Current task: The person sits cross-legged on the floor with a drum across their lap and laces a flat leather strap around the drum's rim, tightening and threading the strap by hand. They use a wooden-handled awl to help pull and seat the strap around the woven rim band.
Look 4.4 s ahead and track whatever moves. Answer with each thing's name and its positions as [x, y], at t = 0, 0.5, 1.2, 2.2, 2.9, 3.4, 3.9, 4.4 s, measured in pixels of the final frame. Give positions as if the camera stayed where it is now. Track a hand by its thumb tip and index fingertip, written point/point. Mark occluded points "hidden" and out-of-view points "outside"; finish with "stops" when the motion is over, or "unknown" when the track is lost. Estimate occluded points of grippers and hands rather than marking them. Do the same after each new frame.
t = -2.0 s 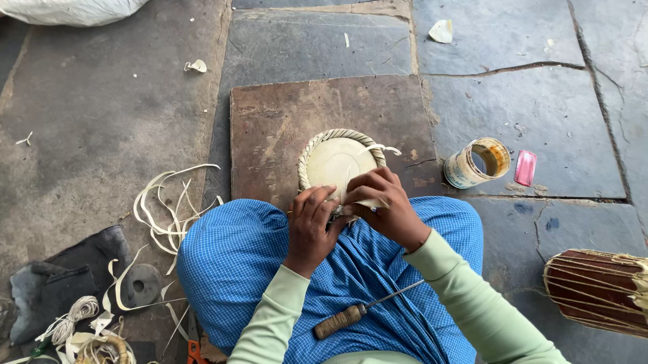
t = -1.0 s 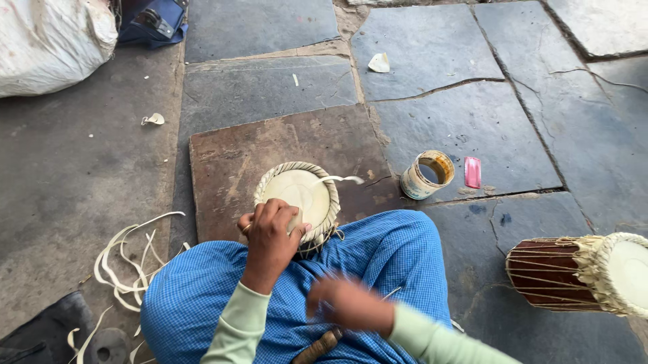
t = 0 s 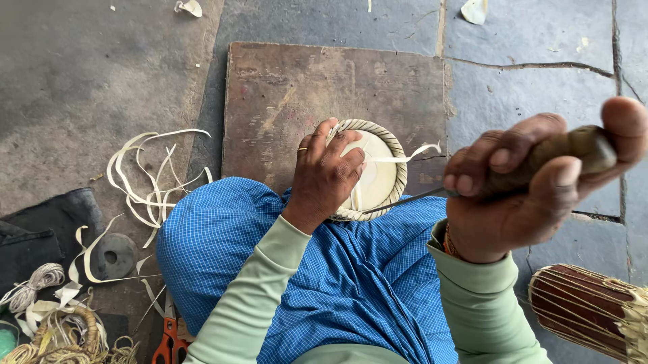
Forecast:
wooden-handled awl: [476, 184] [443, 108] [458, 270] [483, 285] [463, 313] [435, 292] [396, 300] [403, 302]
left hand: [363, 165]/[358, 158] [363, 170]/[359, 163] [364, 170]/[354, 167] [362, 174]/[354, 169] [355, 175]/[347, 171] [356, 169]/[349, 161] [356, 165]/[349, 158] [359, 171]/[363, 170]
right hand: [575, 166]/[604, 117] [519, 73]/[457, 50] [504, 305]/[481, 280] [534, 325]/[498, 285] [490, 349]/[472, 312] [443, 329]/[434, 296] [412, 317]/[394, 290] [429, 273]/[431, 252]

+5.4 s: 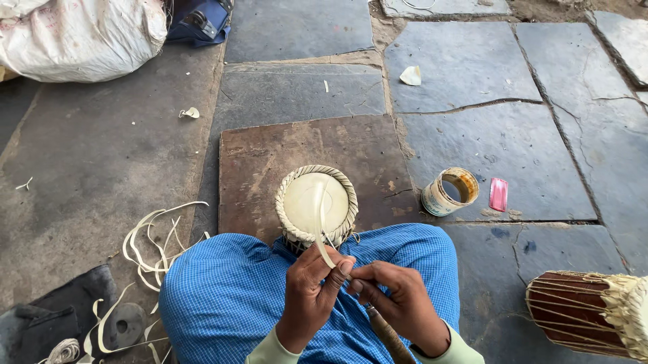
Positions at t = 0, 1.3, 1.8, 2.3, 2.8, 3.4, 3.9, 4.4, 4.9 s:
wooden-handled awl: [371, 308] [368, 309] [368, 310] [367, 310] [377, 305] [379, 355] stops
flat cream leather lacing strap: [319, 231] [308, 174] [312, 172] [327, 181] [324, 181] [326, 181] [328, 184] [338, 258] [358, 270]
left hand: [352, 263]/[354, 260] [313, 227]/[300, 236] [317, 227]/[306, 235] [328, 231]/[316, 237] [331, 231]/[317, 228] [326, 231]/[314, 225] [326, 225]/[315, 227] [329, 226]/[318, 224] [326, 202]/[315, 204]
right hand: [356, 287]/[352, 276] [361, 330]/[359, 291] [361, 329]/[358, 288] [360, 329]/[359, 287] [401, 324]/[390, 305] [348, 265]/[346, 251] [356, 274]/[359, 267] [361, 290]/[371, 283] [366, 268]/[366, 251]

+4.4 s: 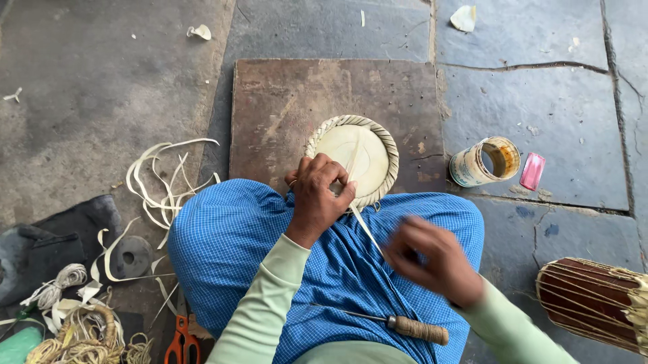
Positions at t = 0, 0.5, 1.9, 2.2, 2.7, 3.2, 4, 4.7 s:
flat cream leather lacing strap: [364, 224] [384, 239] [357, 211] [363, 219] [366, 228] [367, 226] [369, 242] [371, 234]
left hand: [355, 186]/[344, 183] [356, 160]/[343, 161] [353, 202]/[347, 197] [344, 194]/[345, 185] [344, 198]/[346, 191] [345, 185]/[344, 182] [348, 187]/[347, 179] [359, 179]/[356, 172]
right hand: [387, 262]/[398, 256] [393, 239]/[394, 219] [363, 220]/[368, 221] [363, 191]/[366, 183] [368, 188]/[372, 184] [364, 189]/[370, 184] [366, 192]/[371, 187] [368, 181]/[370, 174]

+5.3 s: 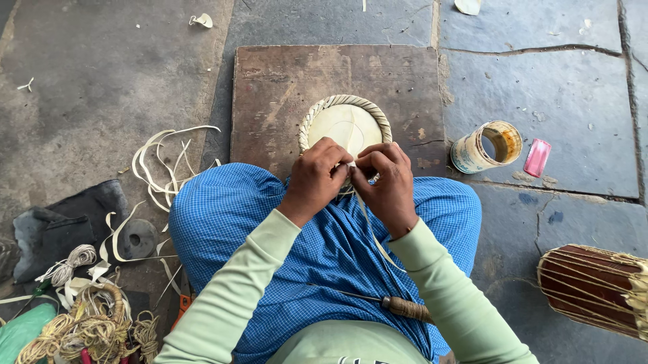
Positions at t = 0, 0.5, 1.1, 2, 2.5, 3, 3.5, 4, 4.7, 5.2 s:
wooden-handled awl: [384, 301] [384, 301] [384, 301] [384, 301] [384, 301] [384, 301] [384, 301] [388, 309] [422, 131] [410, 140]
flat cream leather lacing strap: [367, 217] [368, 214] [359, 192] [365, 192] [372, 198] [371, 205] [372, 205] [365, 208] stops
left hand: [349, 165]/[349, 159] [349, 166]/[353, 161] [349, 169]/[343, 162] [336, 173]/[346, 164] [359, 157]/[348, 150] [353, 150]/[355, 141] [351, 147]/[353, 141] [351, 135]/[344, 132] [355, 137]/[349, 132] [357, 137]/[351, 133]
right hand: [353, 171]/[361, 171] [366, 179]/[373, 168] [354, 191]/[354, 198] [368, 196]/[374, 210] [364, 180]/[353, 196] [353, 187]/[358, 201] [356, 188]/[359, 203] [419, 330]/[412, 301] [531, 139]/[504, 126] [517, 151]/[486, 149]

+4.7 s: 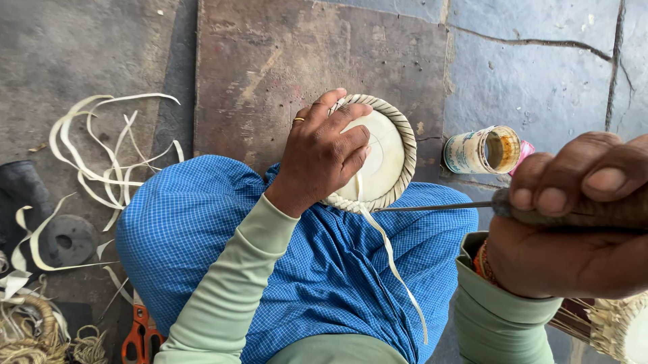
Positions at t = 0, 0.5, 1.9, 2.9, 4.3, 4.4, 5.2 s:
small drum with cream skin and braided rim: [364, 154] [364, 153] [362, 155] [357, 151] [337, 149] [337, 149] [349, 151]
wooden-handled awl: [503, 203] [478, 206] [479, 296] [391, 290] [379, 294] [379, 294] [369, 273]
flat cream leather lacing strap: [391, 255] [391, 255] [391, 255] [391, 255] [375, 215] [381, 225] [382, 243]
left hand: [367, 147]/[360, 140] [370, 148]/[362, 142] [365, 146]/[363, 137] [358, 141]/[354, 133] [344, 207]/[340, 209] [346, 201]/[336, 202] [341, 177]/[329, 180]
right hand: outside/[597, 203] [628, 255]/[568, 226] [499, 343]/[483, 282] [397, 313]/[399, 280] [361, 227]/[361, 228] [367, 231]/[369, 234] [354, 283]/[349, 254]

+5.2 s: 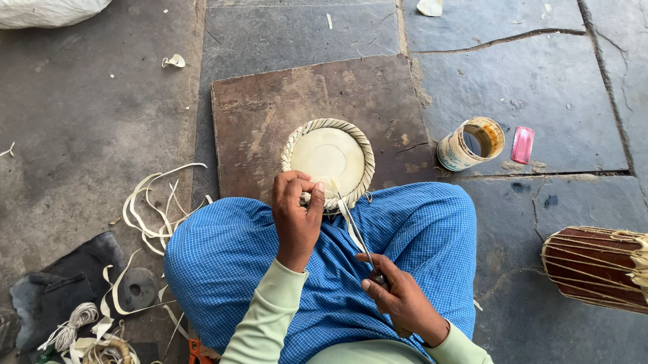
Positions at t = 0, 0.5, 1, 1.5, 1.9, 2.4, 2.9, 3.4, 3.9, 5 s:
small drum with cream skin and braided rim: [328, 166] [328, 164] [336, 165] [326, 170] [325, 180] [331, 192] [337, 195] [326, 175] [326, 174] [323, 145]
wooden-handled awl: [376, 271] [376, 273] [405, 280] [391, 309] [391, 309] [391, 309] [391, 309] [391, 309] [391, 309] [422, 254]
flat cream leather lacing strap: [349, 222] [349, 224] [365, 232] [360, 241] [348, 230] [340, 242] [357, 244] [345, 226] [343, 240] hidden
left hand: [323, 186]/[314, 191] [337, 191]/[328, 197] [351, 204]/[345, 202] [332, 211]/[331, 209] [333, 217]/[325, 218] [329, 248]/[329, 227] [341, 249]/[333, 231] [330, 229]/[326, 211] [329, 222]/[323, 212] [333, 112]/[318, 124]
right hand: [363, 282]/[358, 259] [363, 282]/[357, 257] [389, 300]/[375, 275] [381, 272]/[379, 252] [365, 243]/[374, 246] [353, 256]/[340, 239] [359, 248]/[349, 249] [374, 236]/[369, 233] [358, 245]/[355, 250] [441, 276]/[429, 255]

